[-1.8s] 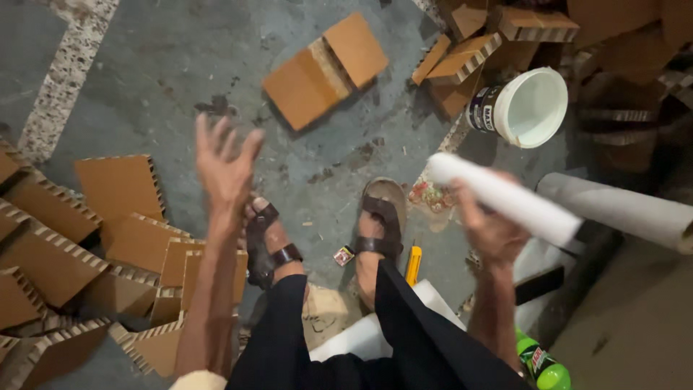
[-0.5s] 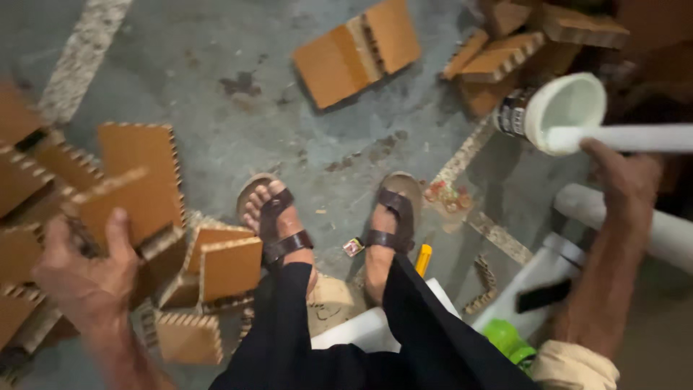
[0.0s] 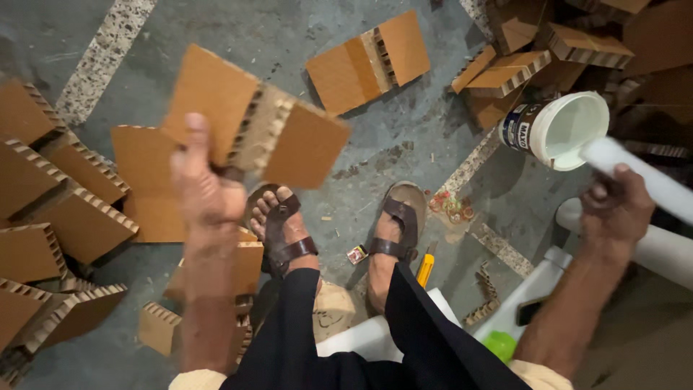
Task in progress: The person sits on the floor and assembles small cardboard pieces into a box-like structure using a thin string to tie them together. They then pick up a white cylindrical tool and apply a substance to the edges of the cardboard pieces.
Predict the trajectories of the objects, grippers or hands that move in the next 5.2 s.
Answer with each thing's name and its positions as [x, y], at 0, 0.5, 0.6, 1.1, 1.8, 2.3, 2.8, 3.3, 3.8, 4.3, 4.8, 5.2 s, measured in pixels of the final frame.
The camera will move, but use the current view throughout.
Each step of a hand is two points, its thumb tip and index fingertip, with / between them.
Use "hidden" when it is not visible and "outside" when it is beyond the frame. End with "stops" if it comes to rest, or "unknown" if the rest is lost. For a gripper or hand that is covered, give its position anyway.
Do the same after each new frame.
white foam roll applicator: [643, 179] [482, 199] [458, 202] [435, 190] [408, 187] [409, 169] [405, 207] [414, 168] [433, 204] [415, 225] [405, 184] [419, 225]
folded honeycomb cardboard piece: [258, 125] [328, 144] [333, 149] [359, 158] [330, 159] [321, 184] [314, 180] [311, 178] [311, 160] [320, 163] [329, 174] [322, 160]
left hand: [187, 122]/[205, 107] [294, 115]/[289, 103] [309, 114]/[302, 101] [289, 115]/[340, 120] [325, 212]/[321, 191] [304, 218]/[312, 195] [280, 207]/[291, 186] [283, 206]/[295, 182] [273, 193]/[283, 169] [309, 187]/[314, 164] [324, 200]/[323, 190] [314, 188]/[319, 176]
right hand: [617, 166]/[613, 160] [437, 183]/[438, 162] [421, 197]/[419, 160] [397, 173]/[399, 160] [370, 175]/[380, 158] [367, 156]/[377, 140] [374, 202]/[379, 189] [366, 166]/[373, 146] [393, 208]/[398, 191] [377, 199]/[383, 184] [362, 157]/[369, 140] [382, 203]/[387, 195]

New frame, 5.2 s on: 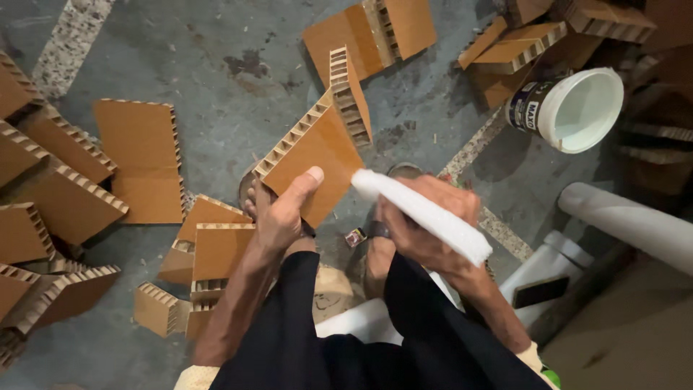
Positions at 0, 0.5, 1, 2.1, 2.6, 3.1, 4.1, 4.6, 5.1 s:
white foam roll applicator: [422, 214] [429, 167] [431, 166] [632, 168] [606, 119] [635, 119] [647, 153] [644, 159] [651, 158]
folded honeycomb cardboard piece: [319, 143] [318, 145] [323, 144] outside stops
folded honeycomb cardboard piece: [140, 163] [140, 163] [140, 163] [140, 163] [144, 162] [168, 143] [357, 128] [378, 182] [444, 164]
left hand: [312, 173]/[316, 160] [312, 176]/[316, 161] [315, 171]/[316, 153] [180, 184]/[118, 174] [171, 192]/[113, 192] [146, 190]/[118, 158] [292, 189]/[287, 128] [322, 249]/[330, 190] [426, 192]/[437, 138]
right hand: [384, 191]/[389, 183] [379, 152]/[392, 142] [379, 146]/[390, 131] [583, 150]/[617, 150] [569, 121]/[599, 111] [605, 124]/[619, 123] [637, 154]/[640, 147] [634, 154]/[632, 155] [640, 150]/[638, 155]

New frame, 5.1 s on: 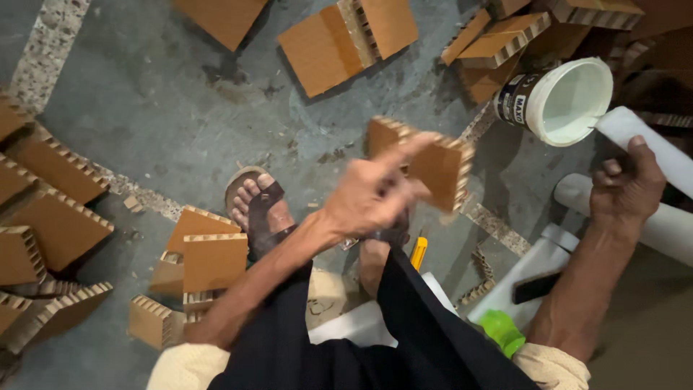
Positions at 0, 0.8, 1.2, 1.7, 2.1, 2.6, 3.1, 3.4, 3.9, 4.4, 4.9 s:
white foam roll applicator: [650, 147] [654, 161] [607, 166] [485, 195] [473, 161] [451, 159] [482, 177] [433, 187] [451, 231] [416, 192] [414, 212]
folded honeycomb cardboard piece: [420, 163] [458, 139] [418, 145] [362, 145] [347, 151] [340, 154] [328, 158] [314, 145] [327, 137] [328, 145] [327, 138]
left hand: [413, 191]/[421, 137] [423, 149]/[426, 124] [380, 115]/[379, 112] [343, 152]/[360, 128] [326, 184]/[338, 153] [317, 185]/[325, 155] [302, 189]/[315, 158] [284, 181]/[294, 150] [310, 175]/[313, 143] [337, 180]/[336, 154] [332, 177]/[335, 159]
right hand: [637, 140]/[636, 145] [629, 143]/[625, 144] [588, 160]/[582, 162] [437, 179]/[454, 167] [420, 142]/[434, 131] [402, 145]/[410, 134] [410, 163]/[419, 150] [387, 174]/[394, 163] [402, 198]/[412, 187] [375, 159]/[387, 142] [376, 182]/[383, 172]

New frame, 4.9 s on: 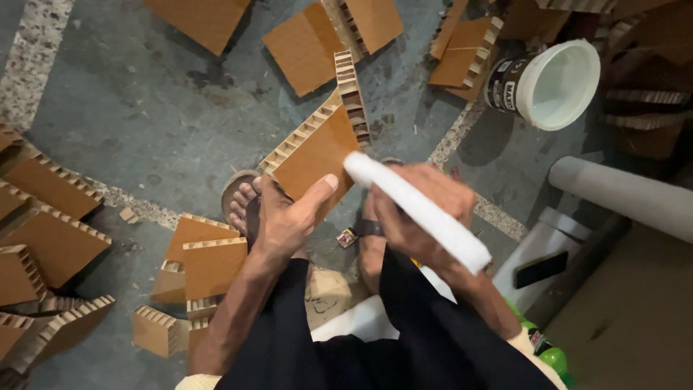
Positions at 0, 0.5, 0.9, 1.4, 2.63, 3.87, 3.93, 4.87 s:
white foam roll applicator: [418, 210] [434, 153] [427, 199] [451, 176] [514, 177] [591, 85] [613, 83] [539, 148]
folded honeycomb cardboard piece: [323, 139] [327, 147] [275, 111] [66, 5] stops
folded honeycomb cardboard piece: [43, 179] [43, 179] [43, 179] [43, 179] [6, 164] [52, 143] [55, 141] [281, 144]
left hand: [331, 179]/[332, 160] [331, 182]/[327, 158] [277, 157]/[264, 123] [124, 132]/[41, 124] [70, 214]/[71, 221] unknown
right hand: [377, 182]/[384, 172] [379, 135]/[394, 121] [387, 192]/[393, 181] [409, 180]/[417, 168] [471, 166]/[486, 161] [562, 93]/[613, 85] [576, 90]/[625, 79] [496, 156]/[503, 156]

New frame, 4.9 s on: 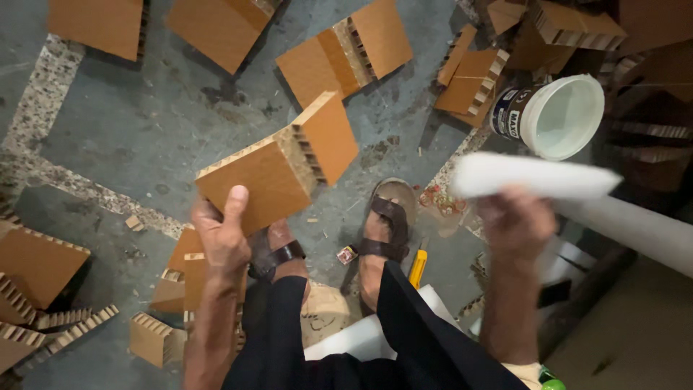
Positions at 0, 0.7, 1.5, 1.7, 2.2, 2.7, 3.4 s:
white foam roll applicator: [535, 178] [409, 180] [466, 223] [414, 172] [455, 227] [406, 237] [403, 209]
folded honeycomb cardboard piece: [287, 163] [313, 185] [307, 168] [313, 179] [302, 158] [297, 161] [302, 165]
left hand: [239, 191]/[236, 175] [304, 229]/[309, 204] [284, 221]/[289, 205] [295, 226]/[299, 200] [285, 213]/[290, 189] [317, 202]/[308, 180] [327, 206]/[324, 187]
right hand: [494, 183]/[501, 183] [366, 175]/[377, 165] [399, 210]/[407, 191] [369, 168]/[380, 149] [397, 219]/[407, 203] [360, 205]/[367, 192] [354, 186]/[377, 168]

